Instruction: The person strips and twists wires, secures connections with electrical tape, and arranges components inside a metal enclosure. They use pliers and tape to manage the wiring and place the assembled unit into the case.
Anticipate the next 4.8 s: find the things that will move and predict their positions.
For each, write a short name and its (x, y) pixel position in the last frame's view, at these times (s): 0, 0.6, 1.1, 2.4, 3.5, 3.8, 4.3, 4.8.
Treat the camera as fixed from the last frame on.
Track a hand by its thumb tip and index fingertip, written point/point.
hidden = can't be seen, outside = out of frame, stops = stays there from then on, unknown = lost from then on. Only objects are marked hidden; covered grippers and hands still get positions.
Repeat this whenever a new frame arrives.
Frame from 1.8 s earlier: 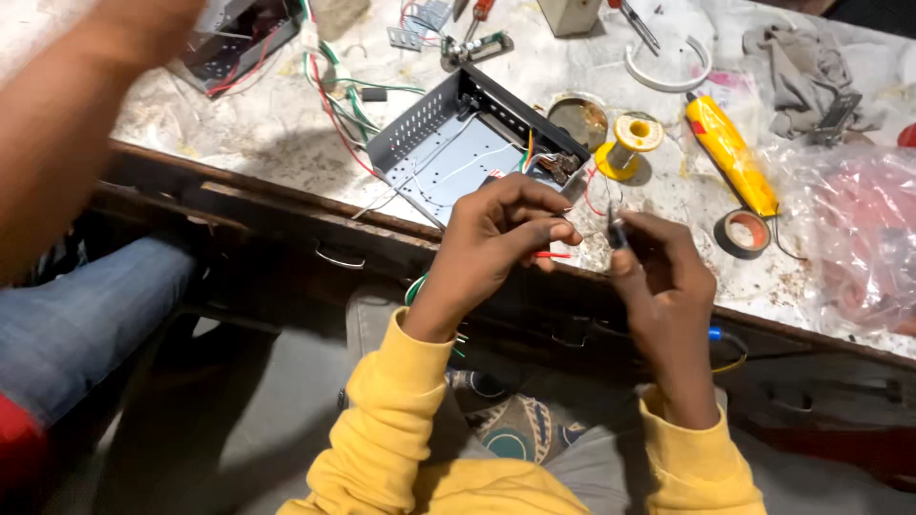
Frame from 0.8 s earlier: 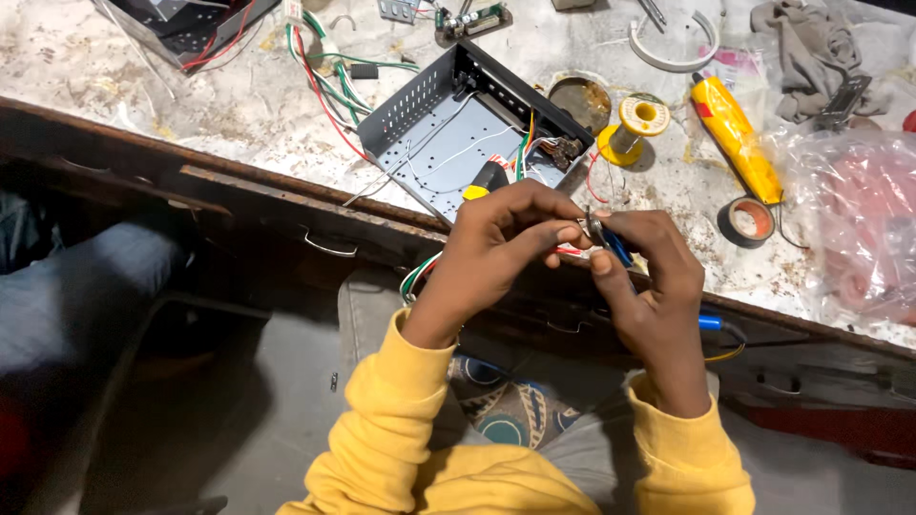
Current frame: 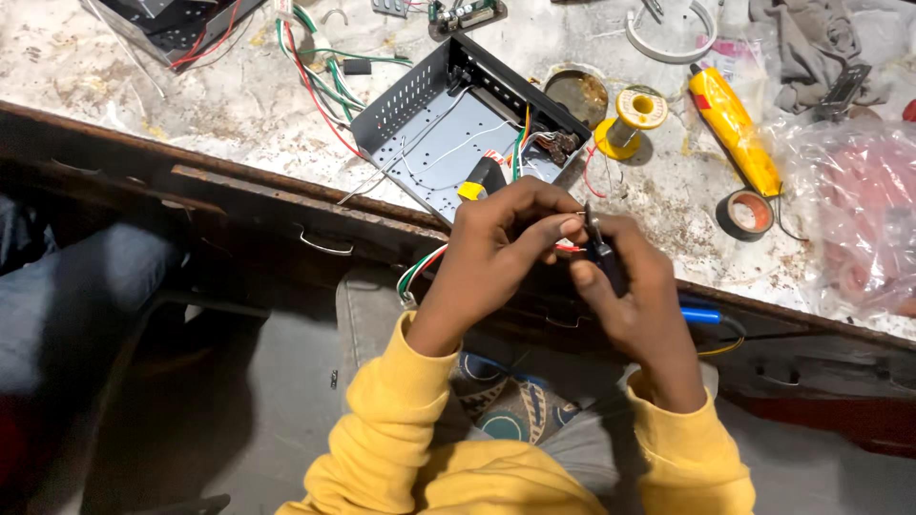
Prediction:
blue-handled wire cutters: (601, 252) (601, 255) (597, 259) (597, 254) (595, 276) (655, 237) (648, 173) (648, 173)
red and black wire leads: (568, 248) (575, 247) (574, 255) hidden (568, 270) (566, 257) (565, 246) (565, 266)
left hand: (565, 222)/(571, 212) (573, 226)/(576, 215) (573, 232)/(580, 218) (577, 234)/(579, 220) (563, 245)/(571, 234) (558, 229)/(563, 219) (560, 225)/(560, 218) (550, 246)/(567, 229)
right hand: (578, 261)/(587, 231) (569, 249)/(589, 238) (576, 264)/(574, 239) (581, 277)/(567, 234) (573, 287)/(561, 299) (619, 233)/(640, 219) (611, 227)/(615, 209) (595, 246)/(588, 260)

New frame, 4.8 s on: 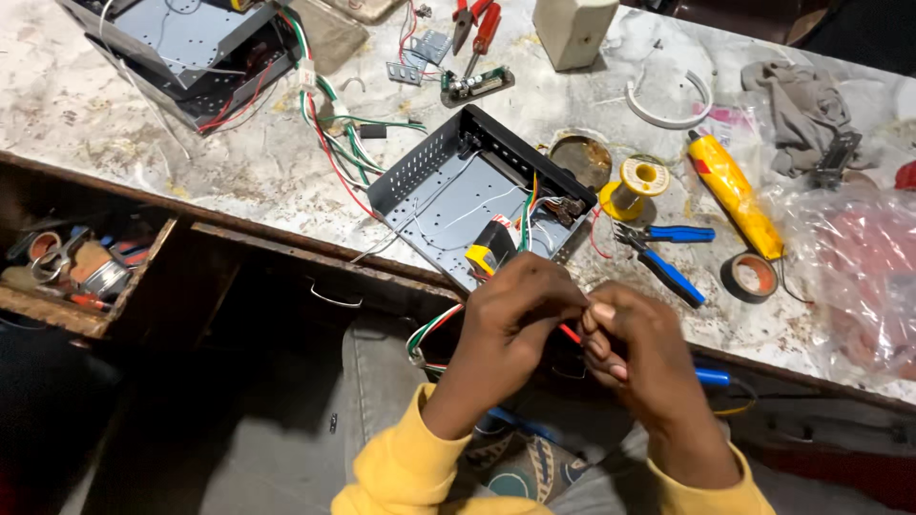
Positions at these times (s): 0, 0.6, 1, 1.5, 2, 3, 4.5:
red and black wire leads: (570, 330) (572, 331) (564, 325) (561, 336) (558, 319) (558, 323) (551, 336)
left hand: (556, 312)/(571, 297) (565, 315)/(571, 303) (557, 307)/(561, 292) (555, 314)/(566, 302) (551, 296)/(551, 285) (549, 303)/(550, 294) (547, 318)/(544, 310)
right hand: (598, 308)/(592, 322) (595, 314)/(591, 315) (594, 310)/(605, 289) (607, 302)/(583, 320) (605, 325)/(611, 303) (580, 310)/(592, 296) (581, 322)/(613, 300)

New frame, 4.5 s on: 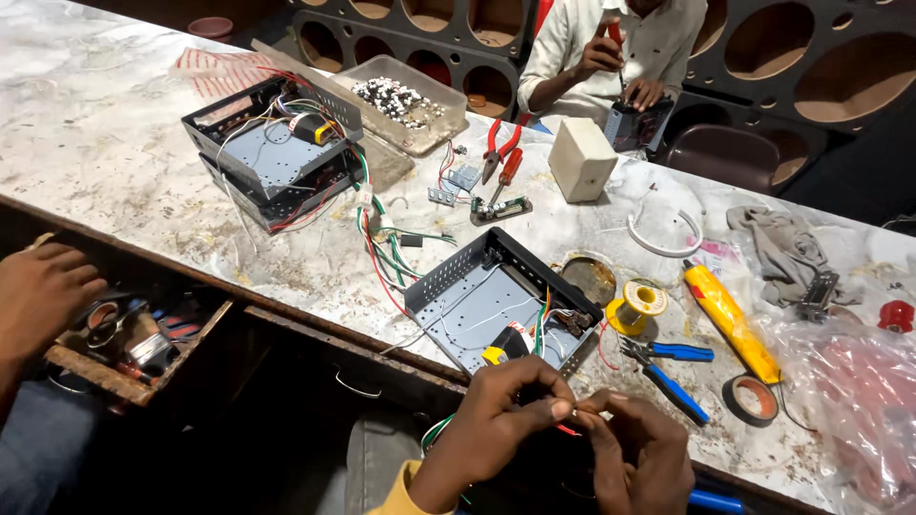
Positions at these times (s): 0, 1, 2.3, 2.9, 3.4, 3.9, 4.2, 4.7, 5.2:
red and black wire leads: (567, 426) (576, 423) (577, 423) (488, 383) (471, 347) (482, 345) (475, 324) (475, 332) (463, 340)
left hand: (564, 408)/(560, 401) (567, 415)/(567, 406) (554, 433)/(571, 413) (477, 356)/(480, 352) (439, 310)/(441, 322) (446, 310)/(447, 317) (459, 325)/(457, 327) (453, 321)/(449, 324) (450, 314)/(451, 319)
right hand: (593, 416)/(621, 397) (596, 418)/(622, 384) (596, 407)/(605, 386) (637, 390)/(620, 378) (645, 390)/(607, 391) (522, 375)/(525, 356) (490, 346)/(493, 334) (519, 346)/(519, 335) (480, 361)/(480, 349)

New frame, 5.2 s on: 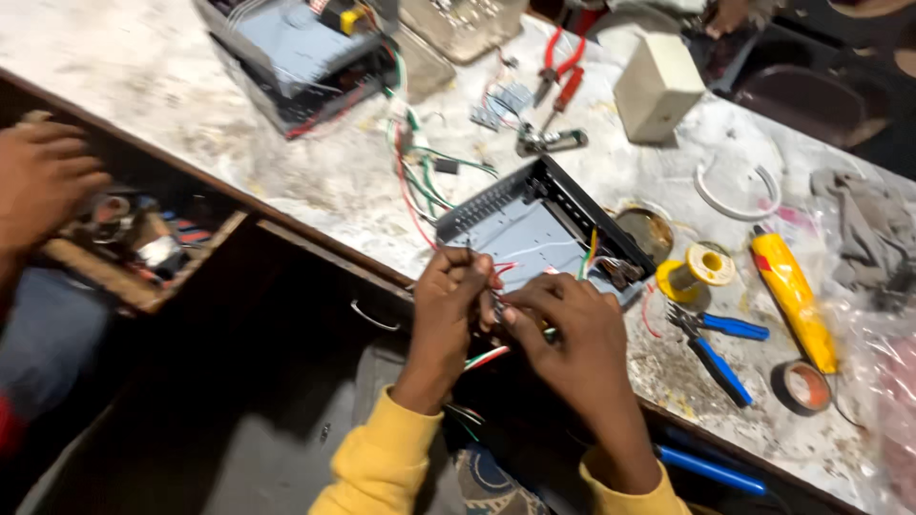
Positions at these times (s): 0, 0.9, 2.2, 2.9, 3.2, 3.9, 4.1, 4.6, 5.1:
red and black wire leads: (494, 289) (477, 271) (492, 281) (509, 295) (517, 278) stops
thin white wire: (532, 250) (532, 250) (532, 250) (532, 250) (536, 266) (545, 304) (512, 301) (489, 312) (500, 314)
left hand: (482, 258)/(482, 263) (488, 271)/(466, 262) (476, 288)/(482, 254) (492, 287)/(482, 275) (463, 282)/(453, 270) (582, 332)/(576, 314) (538, 321)/(541, 308) (500, 319)/(506, 302) (494, 333)/(517, 302)
right hand: (511, 315)/(512, 301) (513, 309)/(518, 301) (517, 308)/(521, 299) (532, 294)/(532, 272) (556, 274)/(570, 268) (552, 309)/(558, 286) (544, 312)/(561, 277) (609, 288)/(619, 276) (558, 294)/(555, 258)

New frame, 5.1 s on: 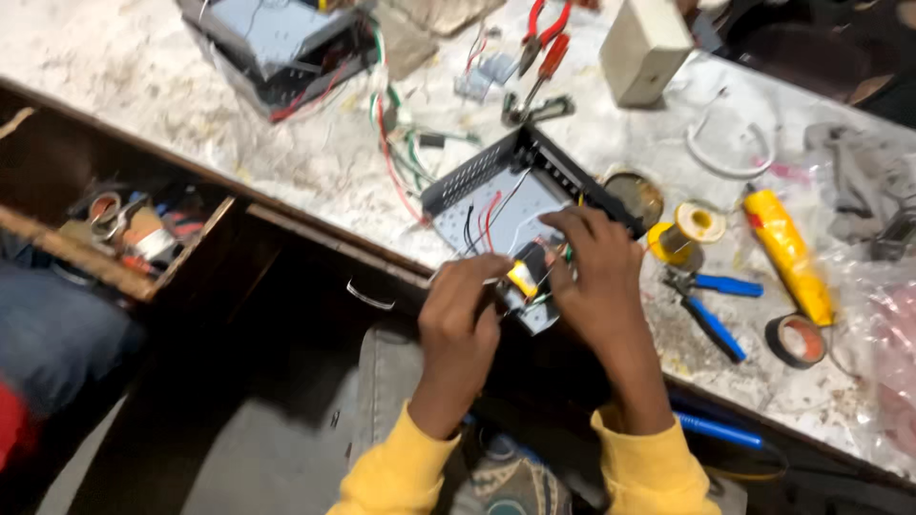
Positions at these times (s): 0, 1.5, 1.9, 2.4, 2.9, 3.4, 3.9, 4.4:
blue-handled wire cutters: (701, 298) (701, 298) (701, 298) (701, 298) (701, 298) (688, 296) (678, 306) (630, 317)
thin white wire: (490, 282) (502, 274) (494, 265) (501, 274) (495, 233) (506, 202) (579, 276) (614, 294)
left hand: (483, 300)/(503, 266) (478, 243)/(467, 245) (482, 230)/(471, 236) (481, 217)/(475, 212) (475, 228)/(477, 208) (467, 230)/(477, 207) (540, 279)/(546, 263) (589, 301)/(593, 289)
right hand: (546, 260)/(541, 223) (536, 262)/(524, 246) (539, 271)/(517, 251) (539, 269)/(521, 248) (568, 254)/(565, 231) (665, 300)/(696, 270) (665, 309)/(676, 281) (619, 327)/(626, 292)

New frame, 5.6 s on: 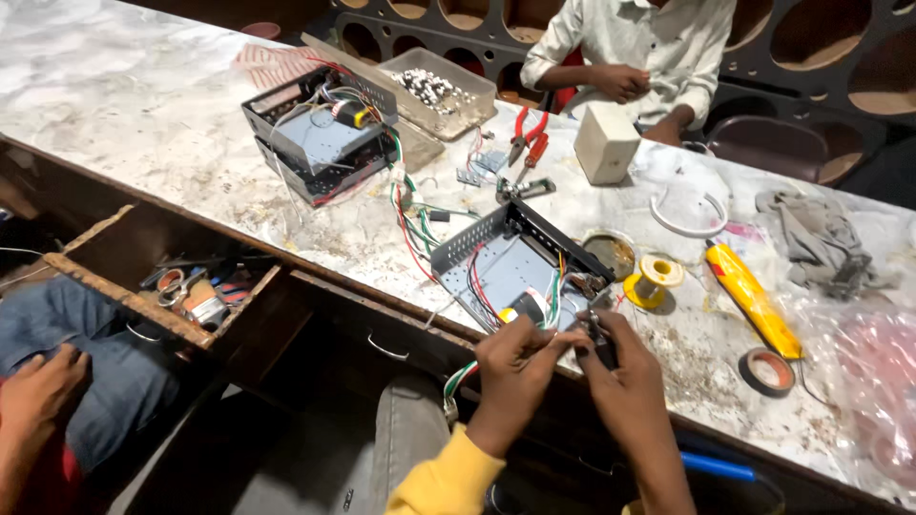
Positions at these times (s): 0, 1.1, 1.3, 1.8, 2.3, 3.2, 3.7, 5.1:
blue-handled wire cutters: (598, 336) (594, 352) (595, 354) (599, 357) (599, 364) (603, 378) (615, 361) (648, 326)
thin white wire: (577, 325) (570, 327) (570, 329) (571, 335) (574, 339) (569, 357) (565, 331) (510, 320)
left hand: (571, 335)/(544, 348) (565, 336)/(567, 337) (564, 336)/(563, 335) (558, 341)/(558, 333) (560, 346)/(567, 335) (579, 369)/(553, 374) (573, 351)/(547, 356) (499, 326)/(504, 315)
right hand: (580, 343)/(590, 319) (584, 364)/(589, 327) (585, 366)/(590, 328) (590, 368)/(593, 326) (589, 372)/(591, 332) (591, 395)/(593, 374) (595, 356)/(606, 354) (494, 257)/(500, 234)

